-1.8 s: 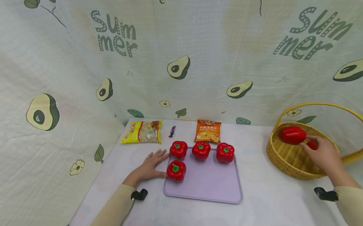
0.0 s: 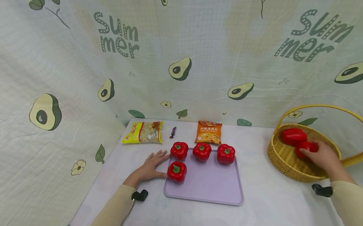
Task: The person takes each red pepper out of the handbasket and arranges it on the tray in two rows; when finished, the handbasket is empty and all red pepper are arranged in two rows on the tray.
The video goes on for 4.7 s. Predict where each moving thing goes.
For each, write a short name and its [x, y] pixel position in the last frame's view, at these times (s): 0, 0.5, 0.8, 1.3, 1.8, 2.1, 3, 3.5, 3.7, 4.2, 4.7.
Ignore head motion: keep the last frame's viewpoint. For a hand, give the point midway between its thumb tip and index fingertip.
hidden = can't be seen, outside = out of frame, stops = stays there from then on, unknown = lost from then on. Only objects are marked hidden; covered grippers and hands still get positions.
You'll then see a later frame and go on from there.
red bell pepper: [306, 151] [302, 154] [301, 158] [301, 158] [300, 157] [298, 157] [297, 156] [297, 154] [297, 153] [294, 152] [289, 152]
right hand: [315, 148] [309, 152] [303, 154] [304, 154] [303, 155] [303, 156] [301, 155] [301, 153] [301, 151] [298, 151] [292, 152]

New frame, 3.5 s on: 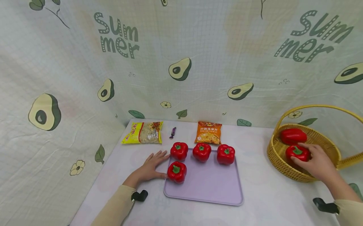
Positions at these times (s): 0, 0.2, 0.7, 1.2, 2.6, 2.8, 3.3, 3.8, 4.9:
red bell pepper: [297, 154] [297, 153] [294, 152] [289, 152] [271, 161] [267, 162] [258, 166] [248, 169] [224, 172]
right hand: [301, 153] [301, 152] [298, 151] [292, 152] [273, 160] [270, 162] [259, 167] [248, 170] [223, 173]

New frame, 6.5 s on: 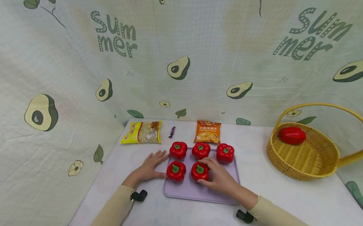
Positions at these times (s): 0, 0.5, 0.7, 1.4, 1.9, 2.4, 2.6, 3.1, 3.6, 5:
right hand: [199, 174] [198, 175] [198, 175] [204, 173] [213, 172] [223, 170] [228, 169] [241, 164] [259, 157] [291, 138]

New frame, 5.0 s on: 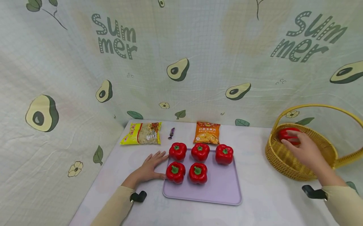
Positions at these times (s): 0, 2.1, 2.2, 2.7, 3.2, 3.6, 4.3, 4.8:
red bell pepper: [290, 136] [289, 138] [288, 138] [288, 140] [288, 141] [290, 143] [291, 145] [290, 145]
right hand: [289, 138] [297, 137] [297, 138] unknown

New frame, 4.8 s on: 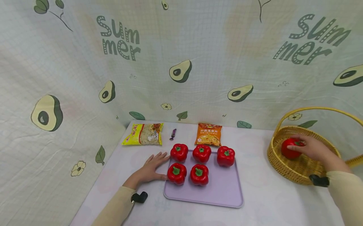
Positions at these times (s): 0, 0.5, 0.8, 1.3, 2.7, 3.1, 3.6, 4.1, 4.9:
red bell pepper: [293, 148] [292, 149] [293, 150] [294, 150] [295, 153] [294, 154] [289, 156] [278, 161] [261, 170]
right hand: [295, 143] [293, 146] [294, 147] [295, 146] [293, 151] [292, 152] [285, 154] [275, 160] [257, 171]

